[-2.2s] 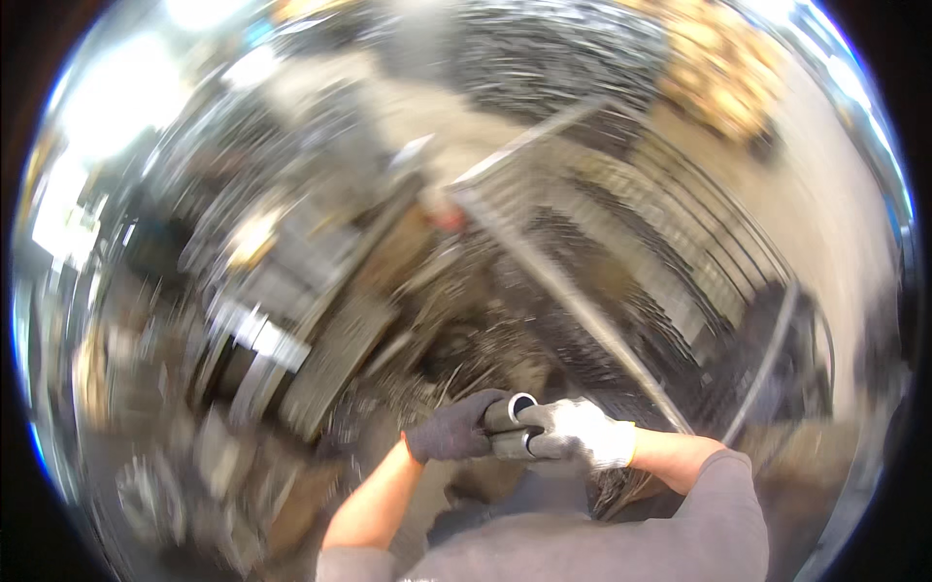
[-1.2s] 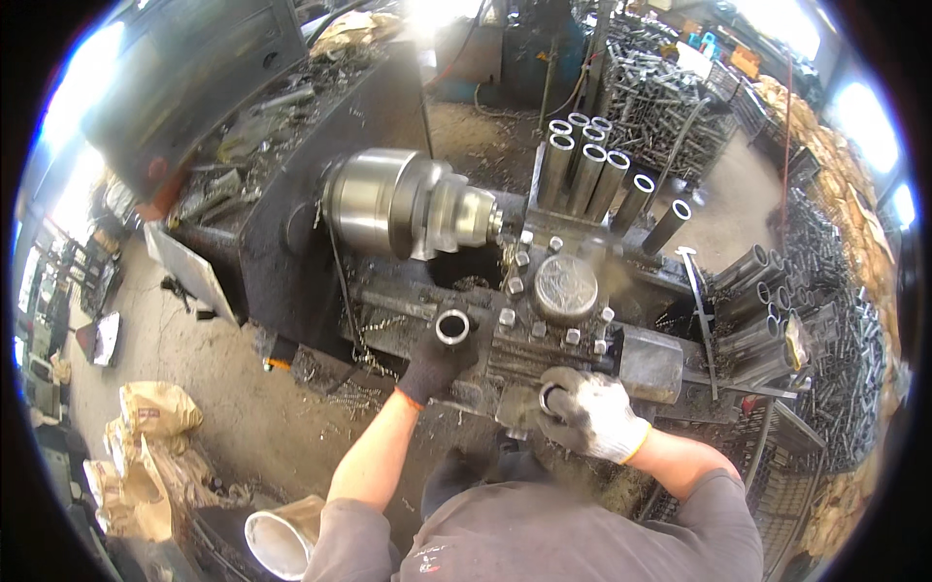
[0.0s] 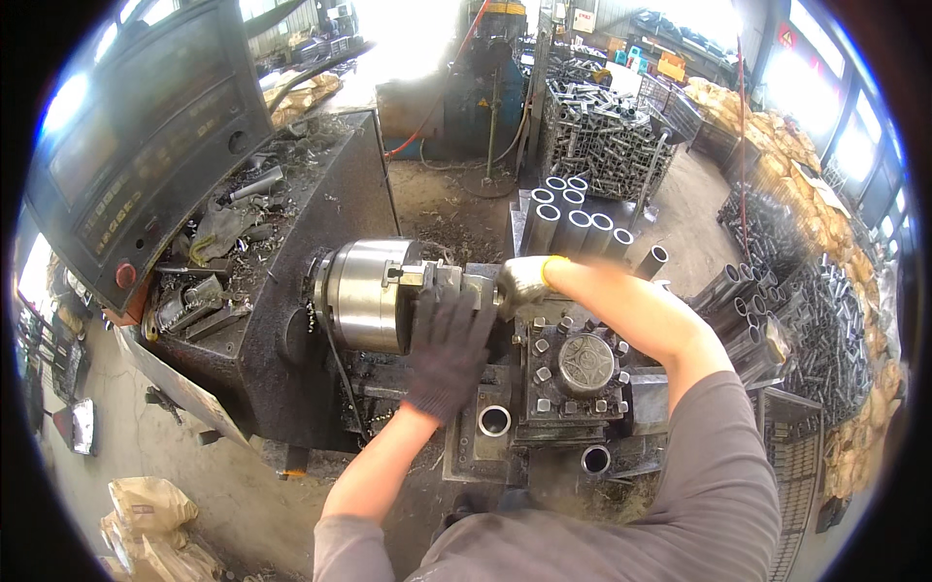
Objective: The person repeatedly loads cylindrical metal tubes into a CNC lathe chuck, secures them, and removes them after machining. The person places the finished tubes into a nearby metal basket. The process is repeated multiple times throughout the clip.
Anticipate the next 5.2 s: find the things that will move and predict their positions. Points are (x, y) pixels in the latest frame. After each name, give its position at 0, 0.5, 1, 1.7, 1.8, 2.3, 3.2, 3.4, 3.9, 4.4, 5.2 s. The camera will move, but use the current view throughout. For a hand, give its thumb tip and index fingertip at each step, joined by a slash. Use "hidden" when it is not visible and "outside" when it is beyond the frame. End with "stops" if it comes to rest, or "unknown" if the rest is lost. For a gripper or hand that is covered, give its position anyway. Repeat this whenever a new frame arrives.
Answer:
steel tube: (492, 428) (492, 428) (490, 432) (536, 293) (530, 303) (511, 305) (501, 308) (501, 308) hidden hidden hidden
steel tube: (497, 292) (507, 298) (566, 305) hidden hidden hidden (706, 287) (736, 397) (501, 580) outside hidden
left hand: (481, 348)/(485, 313) (494, 311)/(496, 287) (500, 433)/(483, 400) (443, 392)/(431, 383) (412, 420)/(407, 413) (267, 480)/(285, 490) (184, 246)/(154, 217) (220, 265)/(187, 224) (451, 563)/(440, 556) outside outside
right hand: (506, 305)/(513, 296) (516, 311)/(507, 312) (572, 293)/(577, 275) (579, 303)/(585, 291) (570, 313)/(577, 302) (527, 323)/(525, 308) (680, 295)/(690, 273) (703, 400)/(709, 375) (493, 573)/(473, 578) outside unknown

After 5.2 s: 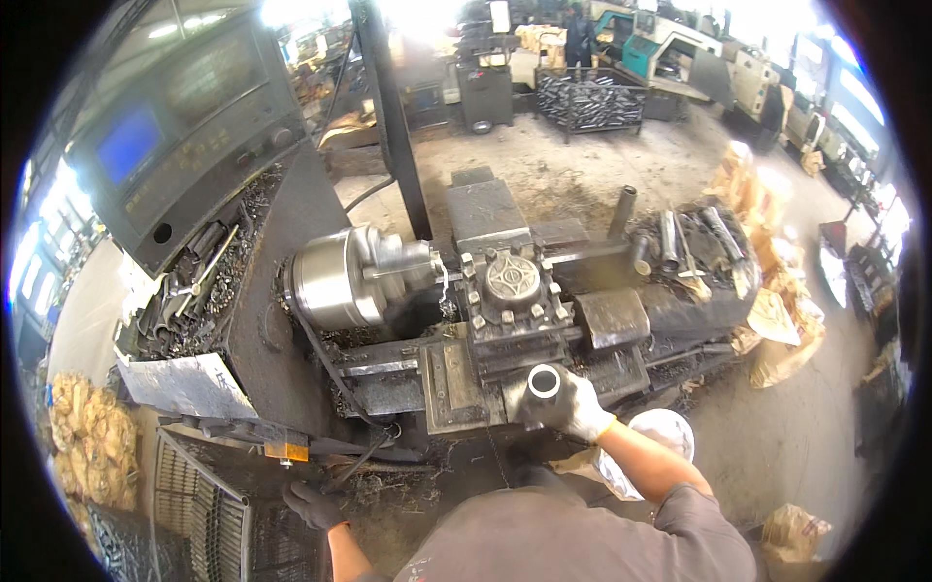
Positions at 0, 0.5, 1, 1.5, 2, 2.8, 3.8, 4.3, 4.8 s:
steel tube: (536, 390) (535, 392) (535, 392) (535, 392) (535, 392) (535, 392) (528, 394) (464, 221) (451, 267)
steel tube: (435, 263) (435, 263) (435, 263) (435, 263) (437, 256) (461, 262) hidden hidden hidden
left hand: (298, 486)/(289, 484) (366, 476)/(358, 474) (474, 427)/(459, 431) (433, 144)/(413, 152) (402, 216)/(388, 207) (451, 277)/(442, 244) (364, 288)/(346, 244) (384, 356)/(376, 340) (280, 476)/(293, 470)
right hand: (528, 403)/(537, 373) (463, 256)/(443, 230) (555, 183)/(557, 181) (501, 258)/(487, 263) (453, 265)/(448, 260) (487, 271)/(495, 273) (557, 411)/(558, 381) (515, 236)/(515, 228) (465, 269)/(440, 258)

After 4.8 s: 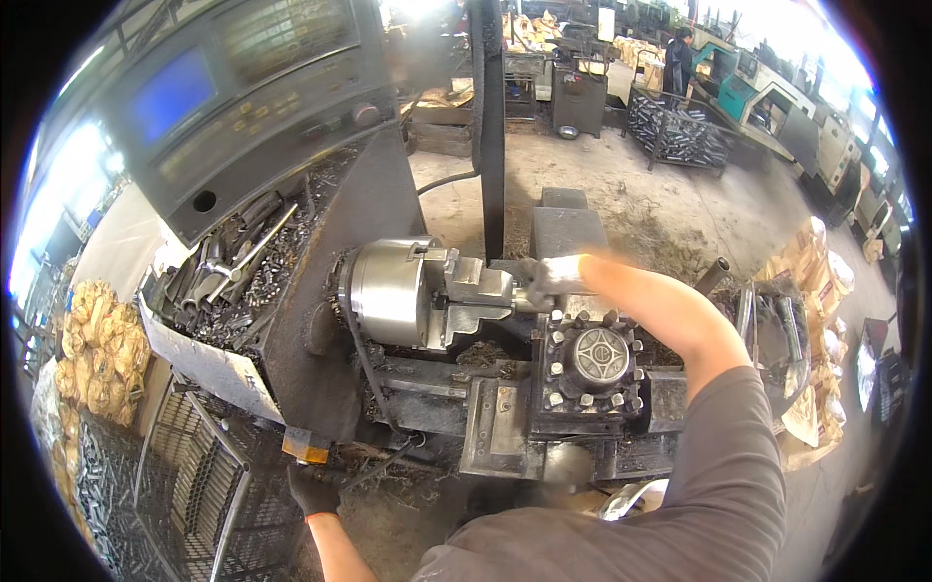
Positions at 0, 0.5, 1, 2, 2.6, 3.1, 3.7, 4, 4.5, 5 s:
steel tube: hidden hidden hidden hidden hidden hidden hidden hidden (196, 454) outside
steel tube: hidden hidden hidden hidden hidden hidden hidden hidden (201, 444) (201, 575)
left hand: (290, 461)/(306, 457) (293, 460)/(280, 457) (334, 173)/(312, 131) outside unknown
right hand: (540, 305)/(515, 283) (608, 336)/(595, 308) (607, 460)/(598, 439) (416, 537)/(414, 534) (369, 539)/(370, 536) (352, 561)/(350, 561) (185, 476)/(187, 479) (209, 455)/(216, 456) (203, 445)/(206, 446) (207, 567)/(202, 568)

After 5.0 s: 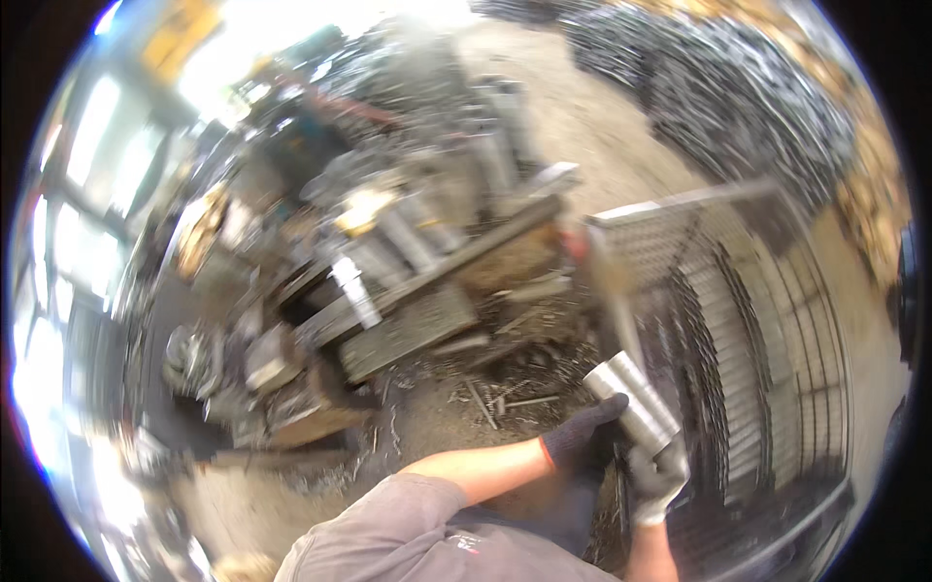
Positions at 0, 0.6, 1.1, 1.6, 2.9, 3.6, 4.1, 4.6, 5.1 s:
steel tube: (202, 345) (202, 345) (202, 345) (202, 345) (245, 323) (233, 327) stops
steel tube: (623, 409) (245, 470) (211, 413) (217, 412) (211, 414) (211, 414) (183, 343) (229, 334) (210, 338)
steel tube: (644, 396) (299, 440) (265, 412) (220, 417) stops
left hand: (616, 407)/(634, 401) (279, 472)/(272, 456) (235, 408)/(230, 399) (242, 424)/(235, 397) (217, 336)/(212, 327) (205, 352)/(188, 336) (226, 442)/(222, 437) (241, 490)/(245, 491) (226, 488)/(232, 488)
right hand: (640, 449)/(647, 432) (300, 465)/(300, 440) (260, 426)/(265, 405) (195, 373)/(191, 350) (252, 332)/(257, 338) (210, 384)/(208, 377) (199, 335)/(202, 321) (253, 332)/(258, 320) (227, 342)/(227, 323)

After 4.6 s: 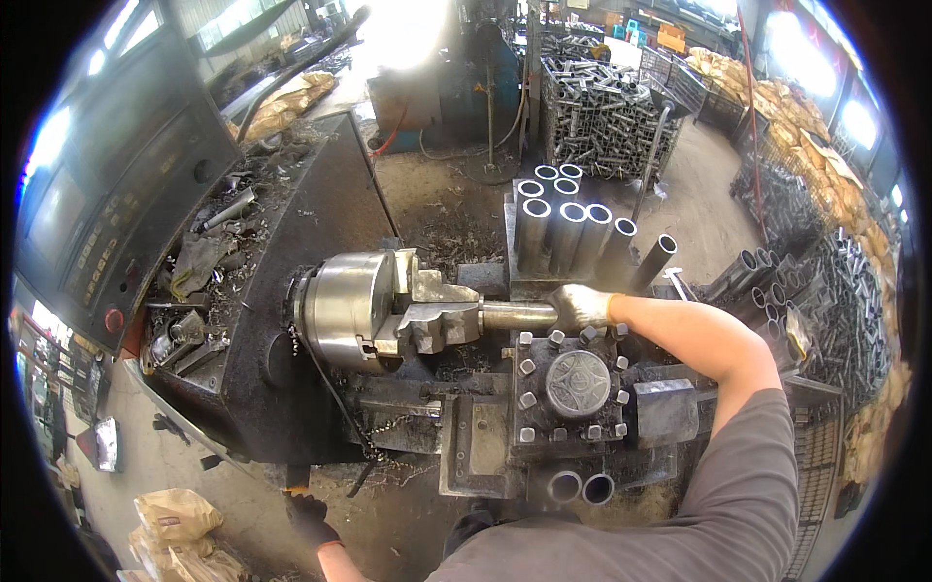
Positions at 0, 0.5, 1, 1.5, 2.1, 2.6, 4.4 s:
steel tube: (567, 321) (567, 321) (624, 251) (754, 515) outside outside hidden
steel tube: (520, 316) (496, 309) (488, 315) (488, 315) (488, 315) hidden hidden
left hand: (300, 493)/(304, 494) (280, 487)/(292, 492) (184, 392)/(156, 370) (158, 272)/(124, 243) (454, 556)/(447, 547) outside outside
right hand: (553, 330)/(556, 315) (481, 315)/(464, 276) (622, 271)/(635, 266) (742, 511)/(751, 498) outside outside unknown

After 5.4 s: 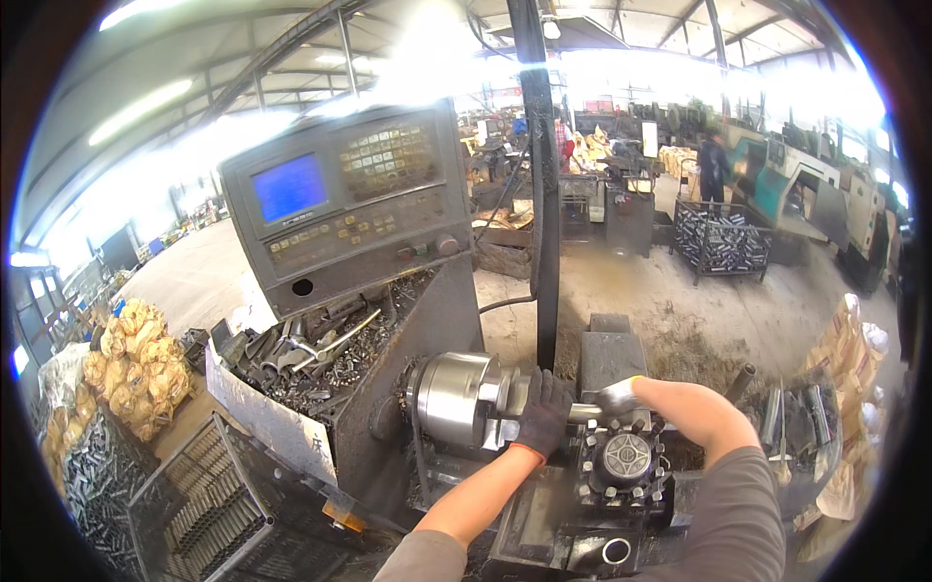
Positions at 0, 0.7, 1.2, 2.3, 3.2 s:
steel tube: (601, 553) (601, 553) (596, 421) (561, 407) (561, 407)
left hand: (564, 411)/(563, 387) (514, 434)/(533, 393) (482, 404)/(482, 349) (335, 529)/(328, 527) (421, 331)/(400, 292)
right hand: (602, 417)/(605, 412) (694, 566)/(706, 552) (643, 432)/(635, 412) (648, 415)/(645, 399) (720, 429)/(708, 435)

